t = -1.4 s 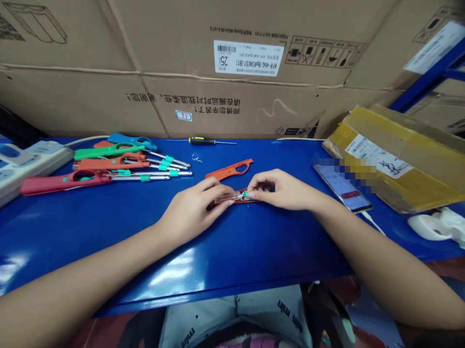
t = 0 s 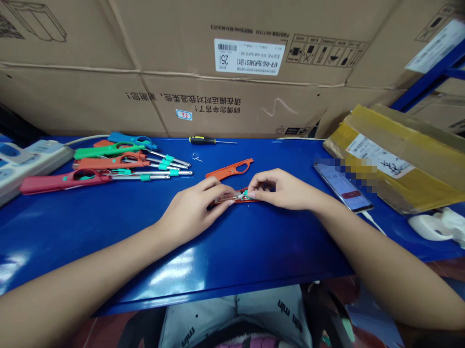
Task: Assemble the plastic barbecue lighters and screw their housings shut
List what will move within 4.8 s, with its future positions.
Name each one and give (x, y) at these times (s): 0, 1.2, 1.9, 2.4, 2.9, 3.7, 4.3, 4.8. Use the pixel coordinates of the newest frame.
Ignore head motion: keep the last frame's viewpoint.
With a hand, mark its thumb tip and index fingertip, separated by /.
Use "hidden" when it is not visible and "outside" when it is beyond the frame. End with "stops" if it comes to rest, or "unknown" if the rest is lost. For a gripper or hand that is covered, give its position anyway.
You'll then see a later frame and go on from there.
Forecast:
right hand: (248, 195)/(250, 199) (248, 196)/(249, 199) (248, 193)/(247, 197) (247, 193)/(247, 197) (247, 193)/(246, 196) (246, 193)/(245, 197) (244, 194)/(244, 197) (248, 185)/(247, 186)

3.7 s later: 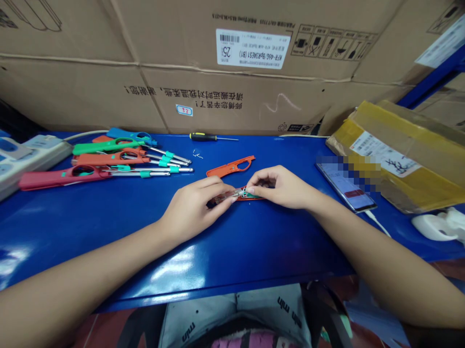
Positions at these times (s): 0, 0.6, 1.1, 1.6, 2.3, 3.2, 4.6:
right hand: (247, 191)/(246, 195) (246, 191)/(246, 195) (250, 182)/(249, 184) (239, 201)/(237, 195) (237, 199)/(236, 200) (239, 200)/(236, 199) (259, 195)/(255, 191)

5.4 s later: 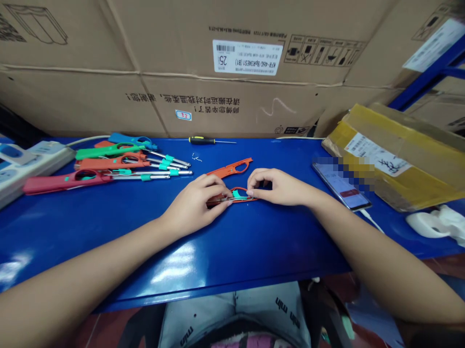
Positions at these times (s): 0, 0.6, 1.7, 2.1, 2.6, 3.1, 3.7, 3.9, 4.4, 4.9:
left hand: (230, 200)/(232, 199) (230, 200)/(233, 201) (229, 201)/(230, 200) (229, 203)/(231, 205) (231, 206)/(231, 208) (230, 204)/(234, 205) (230, 205)/(233, 206) (232, 205)/(234, 205) (236, 205)/(237, 198) (216, 182)/(214, 173)
right hand: (248, 192)/(251, 197) (248, 194)/(251, 197) (246, 203)/(248, 205) (246, 203)/(247, 204) (252, 201)/(250, 203) (252, 194)/(250, 194) (254, 200)/(259, 200) (253, 197)/(255, 197) (249, 178)/(243, 174) (253, 180)/(245, 172)

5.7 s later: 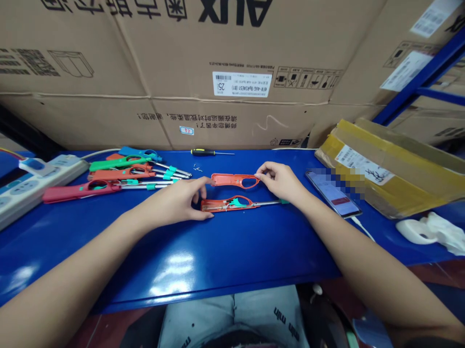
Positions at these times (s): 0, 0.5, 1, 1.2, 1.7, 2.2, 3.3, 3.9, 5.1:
orange barbecue lighter body with metal nozzle: (238, 204) (247, 201) (247, 201) (247, 201) (246, 203) (245, 202) (242, 203) (240, 197) (238, 192)
orange lighter housing cover: (235, 180) (240, 163) (227, 184) (228, 184) (236, 194) (236, 199) (232, 201) (231, 196) (229, 191)
left hand: (214, 217)/(215, 191) (223, 193)/(214, 167) (213, 174)/(214, 186) (216, 173)/(214, 188) (226, 202)/(227, 191) (229, 207)/(231, 197) (223, 210)/(226, 202) (221, 202)/(223, 193) (216, 197)/(219, 189)
right hand: (256, 175)/(258, 178) (262, 165)/(259, 166) (256, 175)/(249, 180) (249, 181)/(250, 186) (248, 204)/(244, 192) (249, 206)/(244, 196) (244, 210)/(241, 198) (240, 203)/(237, 192) (258, 196)/(254, 192)

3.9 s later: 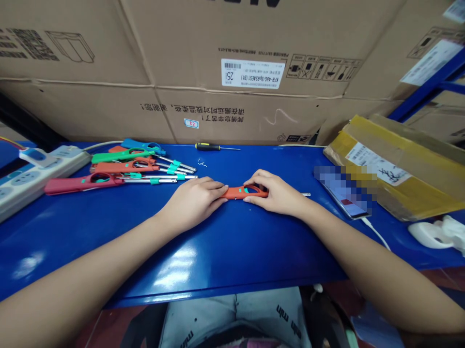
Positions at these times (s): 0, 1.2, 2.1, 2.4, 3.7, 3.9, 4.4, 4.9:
orange barbecue lighter body with metal nozzle: (247, 194) (244, 188) (247, 191) (248, 195) (254, 185) (249, 184) (252, 190) (252, 190)
orange lighter housing cover: (238, 192) (236, 187) (239, 189) (239, 194) (241, 181) (238, 182) (241, 186) (240, 187)
left hand: (227, 198)/(229, 190) (222, 193)/(224, 185) (230, 197)/(230, 190) (235, 201)/(233, 196) (230, 186)/(224, 188) (227, 179)/(223, 176) (228, 192)/(234, 183) (227, 192)/(232, 184)
right hand: (246, 200)/(244, 189) (266, 194)/(261, 190) (251, 199)/(244, 190) (243, 196)/(247, 197) (244, 196)/(239, 173) (245, 192)/(238, 177) (245, 197)/(234, 181) (247, 197)/(240, 179)

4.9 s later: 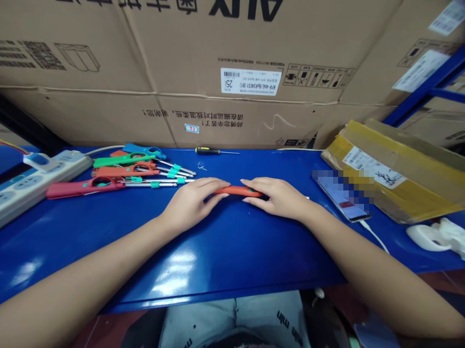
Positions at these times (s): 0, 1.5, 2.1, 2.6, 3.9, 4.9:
orange barbecue lighter body with metal nozzle: (251, 193) (250, 185) (249, 186) (257, 193) (250, 197) (228, 179)
orange lighter housing cover: (239, 190) (237, 183) (237, 185) (246, 202) (239, 211) (240, 180)
left hand: (226, 195)/(231, 187) (223, 187)/(224, 180) (228, 194)/(227, 182) (233, 221)/(244, 196) (246, 213)/(244, 218) (243, 206)/(242, 218)
right hand: (246, 200)/(239, 183) (258, 188)/(263, 189) (258, 189)/(254, 185) (267, 188)/(252, 185) (250, 172)/(253, 195) (254, 174)/(263, 188)

